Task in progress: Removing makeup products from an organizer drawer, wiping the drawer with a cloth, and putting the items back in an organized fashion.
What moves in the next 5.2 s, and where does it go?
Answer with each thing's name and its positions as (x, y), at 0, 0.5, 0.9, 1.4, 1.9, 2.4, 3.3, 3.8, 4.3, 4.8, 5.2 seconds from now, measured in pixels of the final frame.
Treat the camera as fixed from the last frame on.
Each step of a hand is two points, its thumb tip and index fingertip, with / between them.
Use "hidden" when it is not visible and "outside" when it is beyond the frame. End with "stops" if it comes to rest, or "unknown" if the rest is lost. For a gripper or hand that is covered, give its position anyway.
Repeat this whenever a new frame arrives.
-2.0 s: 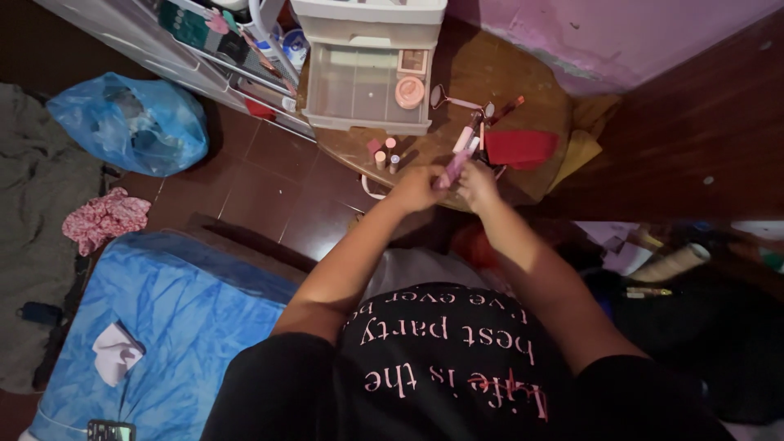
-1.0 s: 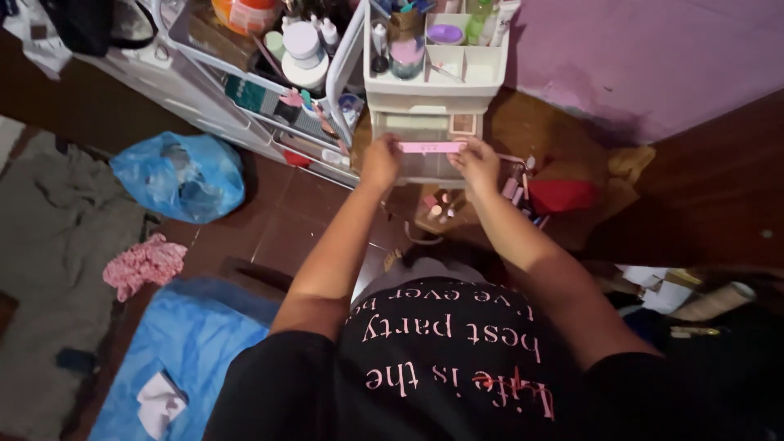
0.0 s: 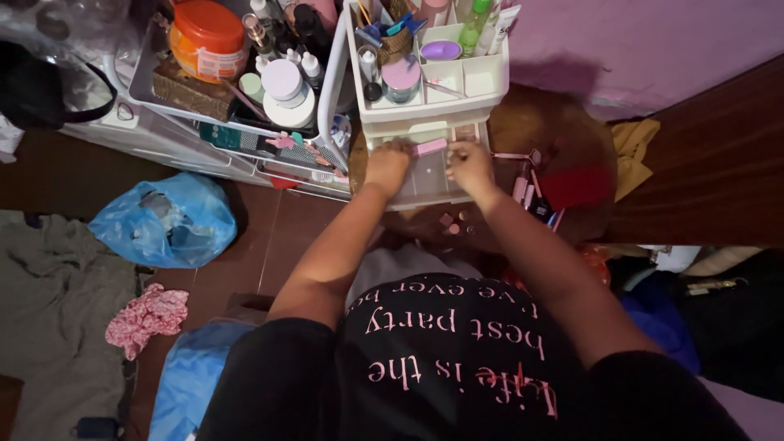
long flat pink box: (425, 148) (420, 153) (420, 144) (423, 139) (424, 124) stops
pink facial roller: (511, 156) (511, 156) (511, 156) (511, 156) (511, 156) (511, 156) (524, 143) (564, 126) (496, 136) (448, 145) (448, 135)
left hand: (402, 158)/(405, 150) (407, 164)/(406, 158) (406, 170)/(408, 154) (414, 170)/(414, 153) (500, 177)/(502, 170) (548, 180)/(554, 165) (546, 141)/(536, 136) (587, 148)/(573, 141) (507, 157)/(507, 139) (441, 152)/(443, 138) (441, 142)/(441, 135)
right hand: (451, 155)/(446, 147) (431, 175)/(428, 146) (431, 176)/(426, 155) (435, 168)/(430, 148) (545, 149)/(548, 143) (603, 161)/(603, 154) (582, 155)/(582, 147) (574, 158)/(572, 150) (541, 132)/(534, 125) (480, 157)/(480, 137) (467, 170)/(467, 144)

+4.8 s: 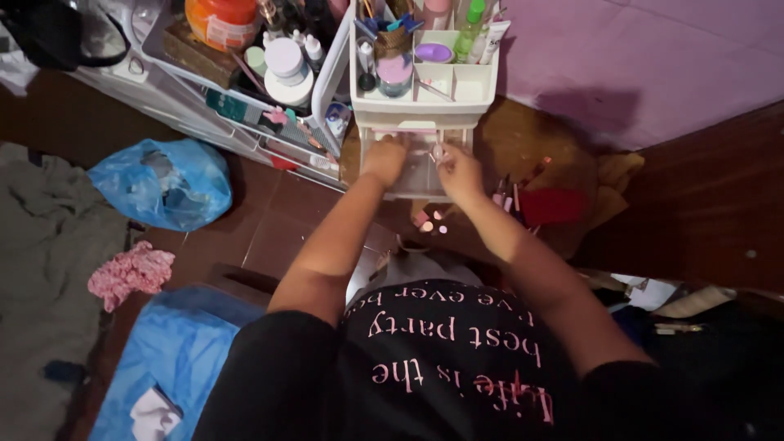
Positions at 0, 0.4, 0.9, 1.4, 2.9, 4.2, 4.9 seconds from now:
pink facial roller: (416, 149) (419, 138) (419, 137) (400, 136) (382, 140) stops
red-orange lip gloss tube: (535, 172) (535, 172) (535, 172) (535, 172) (535, 172) (401, 165) (396, 158)
round peach compact: (449, 158) (449, 158) (449, 158) (449, 158) (449, 158) hidden (428, 175)
left hand: (403, 154)/(406, 140) (405, 144)/(406, 138) (410, 146)/(415, 133) (413, 154)/(420, 143) (534, 185)/(526, 175) (388, 164)/(385, 157) (380, 162)/(377, 157)
right hand: (438, 164)/(440, 144) (424, 175)/(429, 149) (421, 175)/(426, 151) (442, 162)/(436, 146) (534, 181)/(538, 176) (435, 176)/(422, 148) (434, 178)/(425, 153)

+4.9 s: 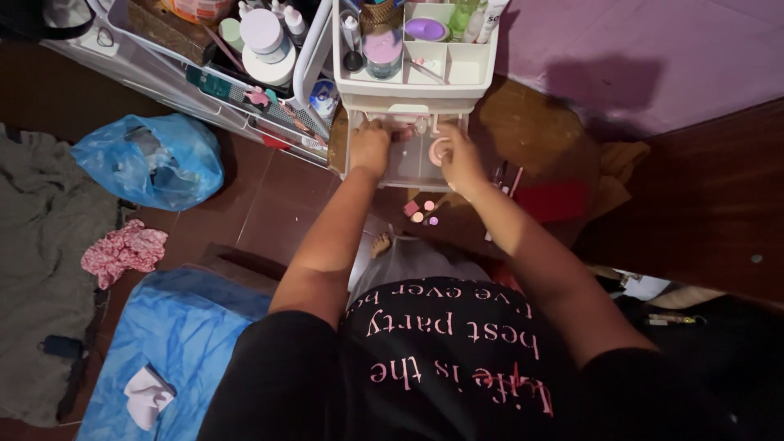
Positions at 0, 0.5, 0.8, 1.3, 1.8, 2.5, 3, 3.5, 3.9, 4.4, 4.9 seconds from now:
red-orange lip gloss tube: (403, 134) (419, 153) (417, 153) (413, 133) (413, 133) (413, 133) (413, 133) (409, 145) (407, 148) (399, 152) (398, 155)
lip gloss with pale pink cap: (515, 163) (515, 163) (515, 163) (515, 163) (520, 151) (529, 160) (411, 128) (398, 141) (395, 144) stops
left hand: (391, 136)/(388, 131) (419, 157)/(412, 146) (422, 158)/(412, 136) (483, 135)/(488, 122) (510, 168)/(511, 148) (531, 171)/(517, 162) (420, 146)/(403, 119) (406, 156)/(388, 126) (401, 161)/(387, 135) (388, 145)/(382, 138) (396, 154)/(388, 144)
right hand: (449, 154)/(440, 127) (446, 152)/(448, 131) (453, 151)/(453, 131) (509, 136)/(508, 123) (531, 170)/(525, 145) (528, 150)/(533, 140) (440, 151)/(433, 141) (412, 162)/(409, 164) (407, 160)/(402, 152) stops

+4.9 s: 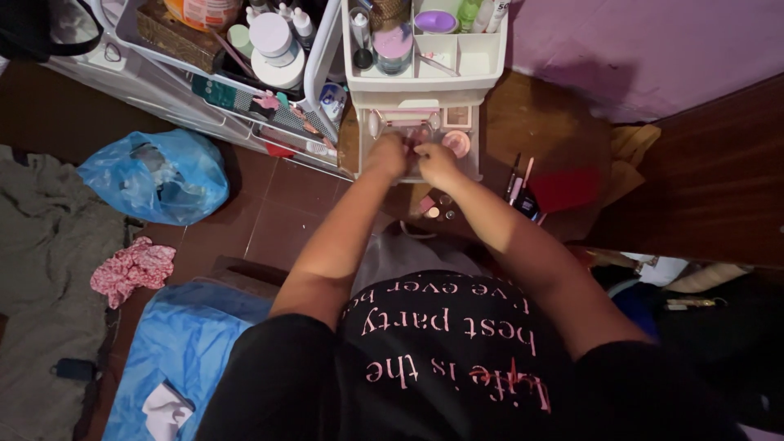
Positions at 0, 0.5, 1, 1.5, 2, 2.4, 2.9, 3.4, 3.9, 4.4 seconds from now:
red-orange lip gloss tube: (413, 154) (429, 164) (452, 167) stops
lip gloss with pale pink cap: (407, 146) (426, 155) (458, 159) (455, 163) (442, 155) stops
small round black jar: (526, 205) (526, 205) (526, 205) (526, 205) (526, 205) (526, 205) (547, 192) (546, 180) (453, 150) (422, 146)
left hand: (411, 153)/(403, 143) (421, 161)/(426, 153) (449, 159)/(453, 148) (446, 173)/(441, 152) (528, 169)/(535, 160) (530, 188)/(533, 182) (543, 185)/(546, 177) (560, 204)/(548, 170) (466, 168)/(451, 139) (421, 159)/(421, 135)
right hand: (422, 156)/(416, 148) (444, 151)/(438, 136) (484, 147)/(473, 133) (485, 156)/(482, 138) (549, 151)/(552, 145) (558, 182)/(556, 179) (565, 188)/(562, 180) (550, 168)/(545, 166) (479, 150)/(476, 143) (437, 155)/(436, 147)

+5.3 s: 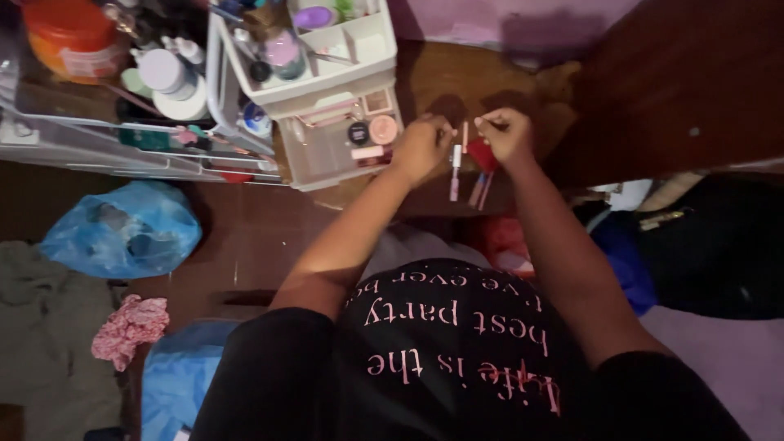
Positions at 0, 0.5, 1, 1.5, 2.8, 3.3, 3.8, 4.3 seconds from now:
concealer tube with blue cap: (479, 187) (479, 187) (490, 181) (487, 164) (355, 128) (359, 127) (352, 127) (344, 122)
pink makeup pencil: (485, 190) (485, 190) (495, 188) (506, 187) (409, 127) (398, 118) (399, 117) (362, 108)
left hand: (451, 134)/(446, 133) (481, 169)/(477, 168) (495, 191)/(484, 182) (492, 172)/(473, 169) (354, 134)/(347, 134) (346, 121)/(348, 118) (344, 127)/(345, 121) (350, 122)/(359, 105)
right hand: (477, 120)/(479, 120) (510, 153)/(506, 153) (506, 163)/(506, 149) (508, 173)/(512, 168) (403, 131)/(403, 124) (391, 124)/(390, 108) (391, 110)/(391, 111) (387, 113)/(387, 104)

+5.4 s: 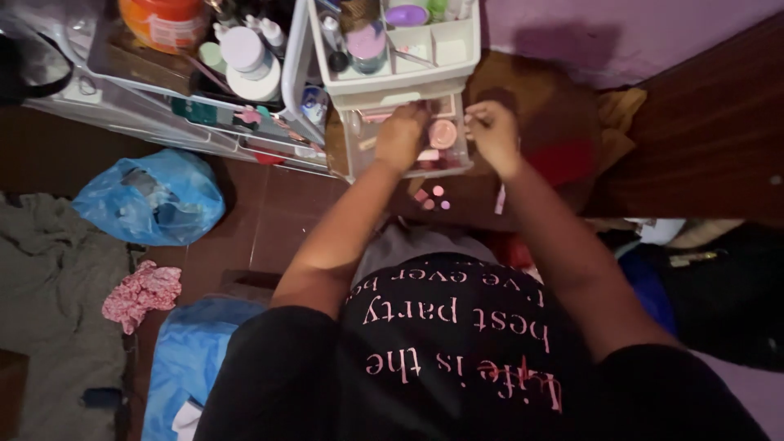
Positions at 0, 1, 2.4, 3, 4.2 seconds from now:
slim tube with white cap: (501, 195) (513, 166) (404, 135) (383, 123) (365, 119)
thin black makeup pencil: (502, 147) (502, 147) (502, 147) (502, 147) (473, 130)
left hand: (420, 130)/(430, 115) (510, 177)/(504, 173) (380, 146)/(394, 131) (365, 137)/(368, 129) (486, 168)/(481, 149)
right hand: (470, 117)/(469, 112) (514, 175)/(512, 170) (433, 139)/(430, 119) (402, 136)/(400, 115) (491, 147)/(485, 137)

